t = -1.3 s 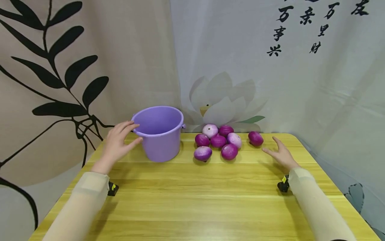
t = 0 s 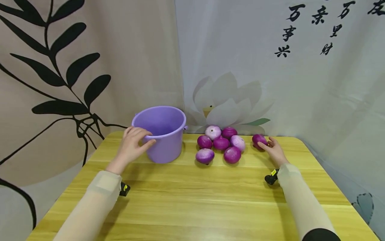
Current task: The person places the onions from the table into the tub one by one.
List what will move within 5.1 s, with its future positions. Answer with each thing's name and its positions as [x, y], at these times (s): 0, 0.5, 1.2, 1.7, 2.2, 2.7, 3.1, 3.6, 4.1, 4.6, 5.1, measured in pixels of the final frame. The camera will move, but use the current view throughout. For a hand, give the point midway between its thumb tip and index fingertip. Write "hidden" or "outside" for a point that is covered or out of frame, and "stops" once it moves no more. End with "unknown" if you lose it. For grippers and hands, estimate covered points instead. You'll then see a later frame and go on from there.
purple onion: [259, 141] [260, 141] [260, 141] [260, 141] [261, 140] [264, 140] [267, 140] [265, 139] [262, 137] [263, 135] [262, 133]

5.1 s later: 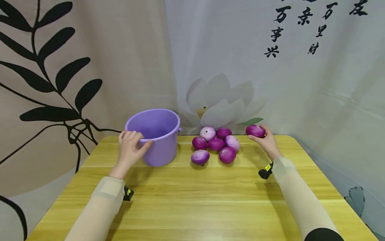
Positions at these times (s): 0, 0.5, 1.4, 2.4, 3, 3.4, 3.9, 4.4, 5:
purple onion: [255, 132] [254, 129] [250, 125] [242, 122] [238, 118] [234, 117] [232, 118] [229, 117] [224, 117]
right hand: [251, 130] [250, 128] [246, 123] [238, 120] [233, 116] [230, 115] [228, 115] [224, 115] unknown

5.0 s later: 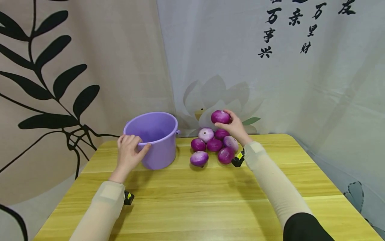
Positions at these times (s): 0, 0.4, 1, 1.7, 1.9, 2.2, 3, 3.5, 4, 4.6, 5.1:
purple onion: [221, 118] [217, 118] [211, 118] [203, 119] [200, 120] [197, 120] [187, 120] [184, 118] [178, 117] [175, 116] [172, 116]

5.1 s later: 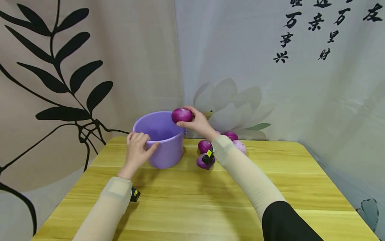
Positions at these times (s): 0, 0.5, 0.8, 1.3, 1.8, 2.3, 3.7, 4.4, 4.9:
purple onion: [182, 116] [178, 120] [176, 122] [174, 123] [172, 125] [169, 128] hidden hidden hidden
right hand: [177, 115] [173, 118] [171, 121] [169, 123] [166, 125] [164, 127] [170, 126] [207, 131] [222, 145]

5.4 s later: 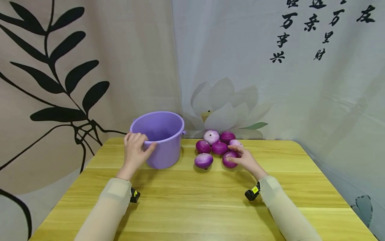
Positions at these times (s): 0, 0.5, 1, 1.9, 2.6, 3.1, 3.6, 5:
purple onion: [230, 159] [230, 159] [229, 160] [233, 159] [235, 156] [238, 156] [241, 154] [244, 146]
right hand: [224, 152] [223, 155] [223, 155] [225, 157] [227, 154] [229, 153] [233, 150] [234, 143]

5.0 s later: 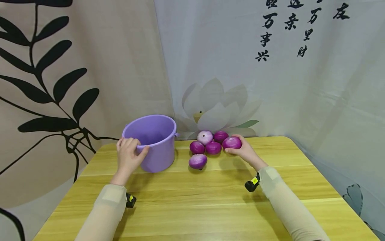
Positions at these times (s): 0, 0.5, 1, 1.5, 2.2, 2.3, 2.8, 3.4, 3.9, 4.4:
purple onion: [232, 144] [233, 140] [234, 137] [235, 135] [232, 132] [232, 132] [229, 132] [223, 134] [220, 135] [217, 135]
right hand: [226, 142] [227, 139] [227, 136] [227, 133] [226, 131] [225, 130] [222, 130] [216, 133] [213, 133] [210, 134]

